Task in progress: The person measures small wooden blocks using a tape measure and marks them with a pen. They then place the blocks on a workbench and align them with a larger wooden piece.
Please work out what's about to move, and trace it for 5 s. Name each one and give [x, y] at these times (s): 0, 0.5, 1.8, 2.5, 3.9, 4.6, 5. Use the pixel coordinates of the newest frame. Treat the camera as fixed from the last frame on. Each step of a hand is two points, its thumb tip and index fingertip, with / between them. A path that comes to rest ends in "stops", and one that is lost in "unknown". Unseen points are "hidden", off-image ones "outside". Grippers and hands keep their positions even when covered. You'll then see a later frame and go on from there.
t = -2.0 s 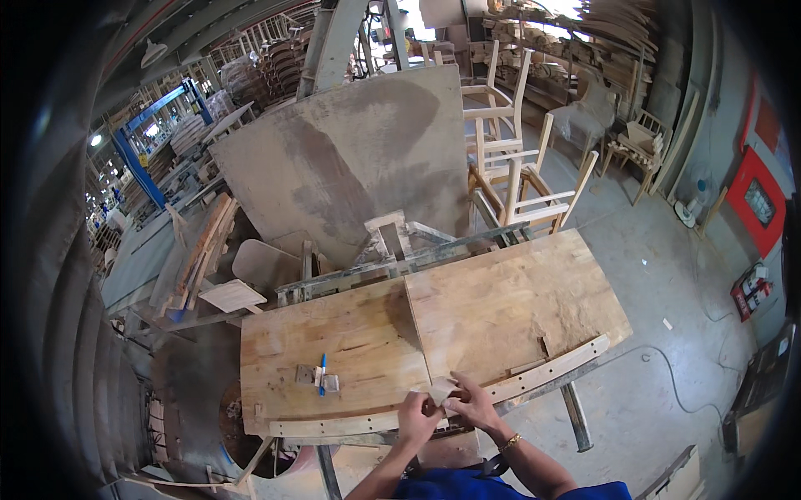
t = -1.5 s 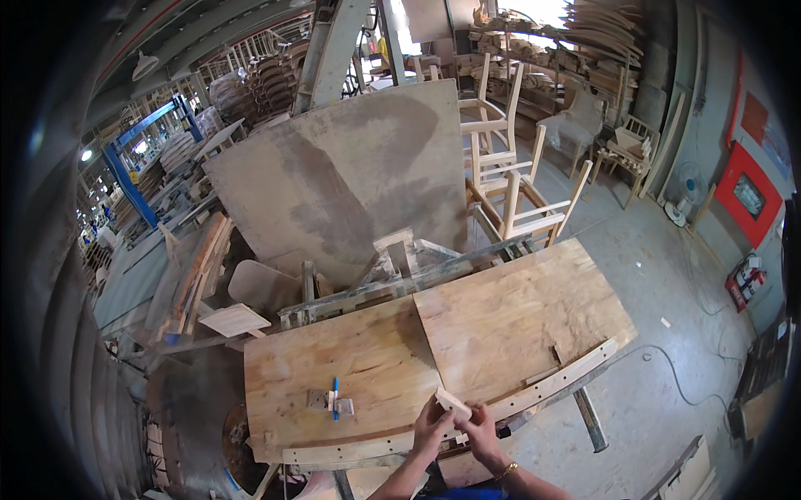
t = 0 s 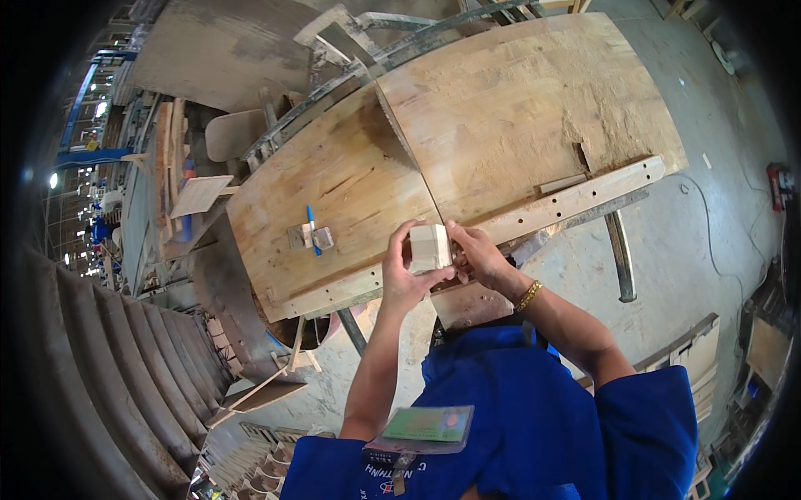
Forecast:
small pale wooden block: [429, 247] [428, 226] [434, 224] [431, 226] [431, 223] [433, 222] [436, 227]
left hand: [453, 275]/[417, 226] [432, 220]/[415, 204] [442, 221]/[423, 211] [434, 219]/[418, 214] [435, 215]/[420, 209] [438, 218]/[420, 211] [444, 225]/[423, 213]
right hand: [454, 232]/[447, 252] [483, 225]/[476, 219] [470, 202]/[462, 192] [490, 220]/[484, 211] [448, 250]/[450, 246] [450, 249]/[453, 247] [455, 258]/[458, 255]

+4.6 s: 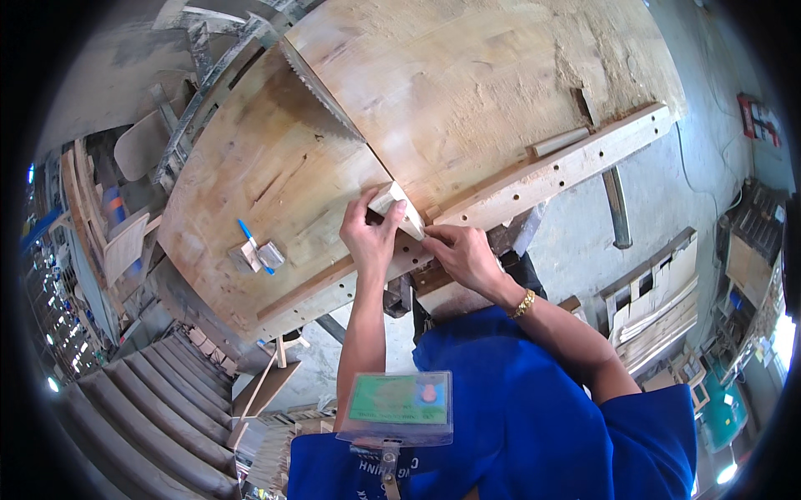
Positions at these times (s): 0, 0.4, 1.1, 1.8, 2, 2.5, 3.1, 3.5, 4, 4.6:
left hand: [403, 202]/[377, 193] [412, 210]/[382, 197] [419, 214]/[382, 196] [418, 212]/[382, 194] [414, 209]/[382, 192] [401, 202]/[377, 189] [403, 188]/[384, 178] [403, 187]/[381, 177] [395, 189]/[378, 178] [400, 216]/[386, 203]
right hand: [428, 241]/[429, 233] [435, 248]/[436, 239] [439, 254]/[438, 243] [439, 250]/[437, 240] [449, 232]/[443, 222] [448, 190]/[438, 171] [403, 190]/[379, 173] [402, 192]/[379, 173] [404, 205]/[381, 177] [411, 204]/[384, 171]

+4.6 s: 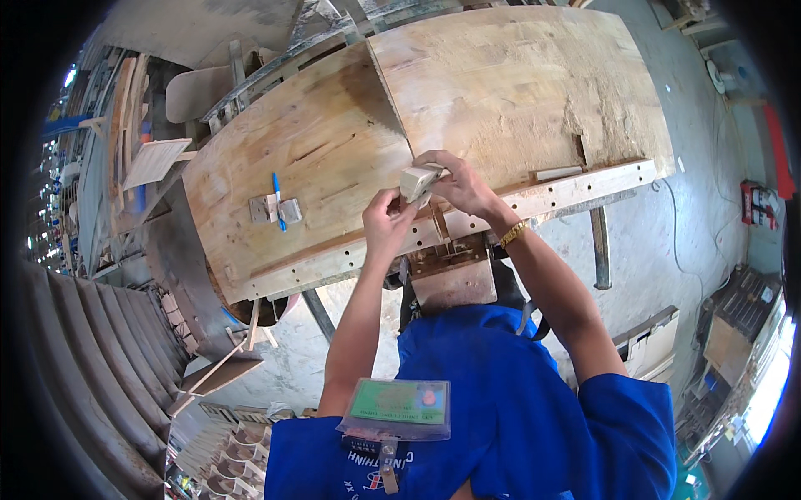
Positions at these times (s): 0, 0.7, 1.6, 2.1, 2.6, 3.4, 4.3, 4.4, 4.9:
small pale wooden block: [419, 182] [441, 193] [450, 185] [438, 186] [442, 196] stops
left hand: [416, 203]/[407, 190] [437, 212]/[432, 198] [399, 212]/[402, 205] [429, 219]/[428, 214] [425, 223]/[426, 217] [448, 234]/[437, 215] [445, 234]/[434, 217] [445, 232]/[434, 216] [447, 226]/[438, 213]
right hand: [430, 191]/[415, 160] [434, 183]/[434, 170] [449, 186]/[452, 162] [432, 197]/[432, 168] [434, 211]/[439, 176] [443, 213]/[443, 178] [444, 216]/[443, 181] [444, 215]/[444, 182] [445, 207]/[446, 179]

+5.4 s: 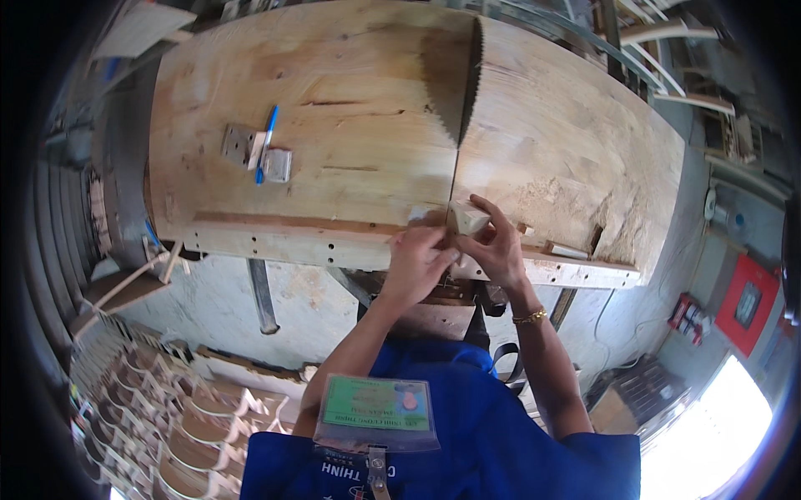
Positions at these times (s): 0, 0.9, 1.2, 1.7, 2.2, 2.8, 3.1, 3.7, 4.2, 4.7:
small pale wooden block: [467, 221] [433, 219] [434, 220] [435, 221] [434, 218] [440, 205] [436, 200] [437, 198] [436, 198] [433, 205]
left hand: [450, 251]/[446, 225] [438, 242]/[416, 200] [445, 243]/[423, 202] [443, 241]/[425, 201] [439, 232]/[425, 195] [447, 207]/[431, 176] [441, 200]/[426, 171] [438, 198]/[425, 171] [440, 201]/[426, 170] [439, 208]/[429, 175]
right hand: [465, 242]/[473, 201] [439, 256]/[454, 228] [440, 260]/[454, 231] [440, 259]/[455, 230] [462, 242]/[463, 223] [452, 231]/[449, 218] [447, 228]/[445, 214] [444, 228]/[443, 214] [449, 226]/[445, 214] [472, 213]/[465, 198]

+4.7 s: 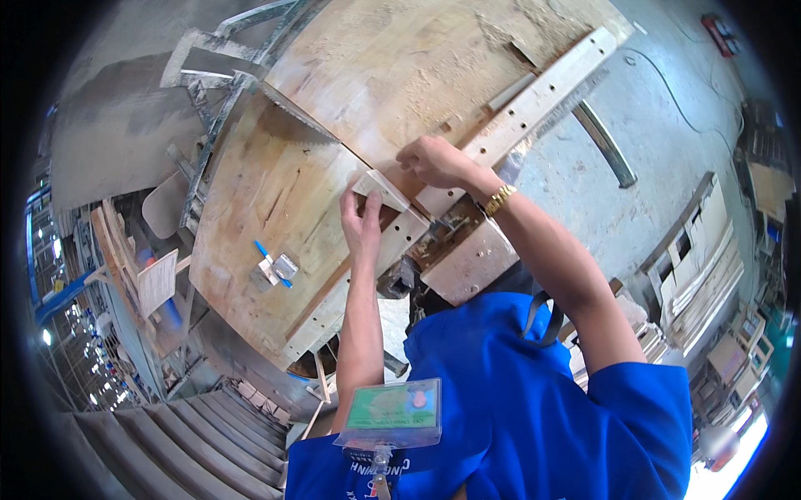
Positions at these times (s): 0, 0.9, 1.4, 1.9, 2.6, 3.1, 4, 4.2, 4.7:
left hand: [378, 190]/[361, 177] [395, 198]/[372, 183] [403, 208]/[377, 189] [397, 201]/[374, 188] [397, 204]/[374, 187] [394, 202]/[371, 185] [377, 193]/[364, 179] stops
right hand: [411, 163]/[400, 159] [404, 204]/[404, 193] [409, 210]/[407, 193] [408, 206]/[410, 196] [407, 206]/[410, 196] [405, 203]/[405, 192] [387, 199]/[390, 188] [385, 198]/[388, 188] [387, 195]/[382, 184]

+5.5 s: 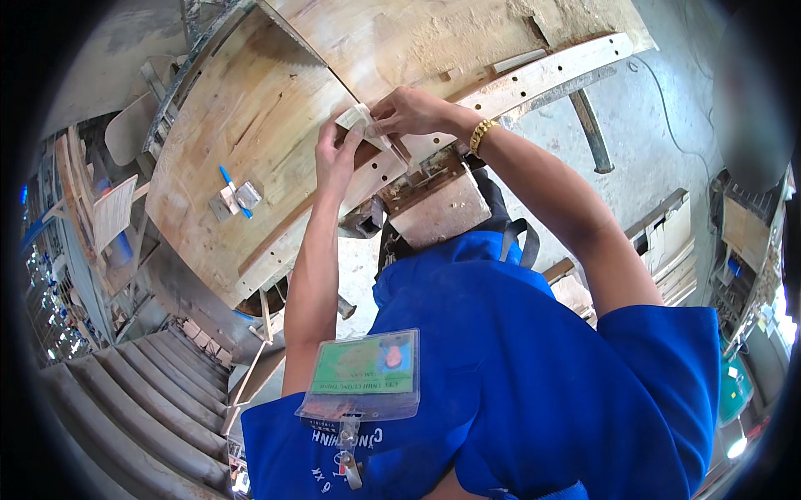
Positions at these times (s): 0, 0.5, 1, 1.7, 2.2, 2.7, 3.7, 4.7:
small pale wooden block: [360, 124] [359, 119] [362, 107] [360, 119] [370, 132] [379, 139] [365, 132] [347, 109]
wooden sliding saw table with fence: [327, 66] [326, 66] [323, 49] [333, 70] [334, 74] [334, 74] [334, 74] [325, 71]
left hand: [361, 124]/[351, 110] [360, 120]/[352, 106] [359, 108]/[355, 102] [357, 120]/[346, 106] [373, 140]/[355, 121] [384, 145]/[358, 125] [369, 134]/[349, 118] [344, 108]/[343, 106]
right hand: [366, 131]/[369, 119] [376, 112]/[350, 98] [389, 91]/[361, 75] [381, 151]/[391, 147] [396, 166]/[392, 139] [406, 177]/[402, 146] [415, 151]/[412, 116] [455, 117]/[448, 106]

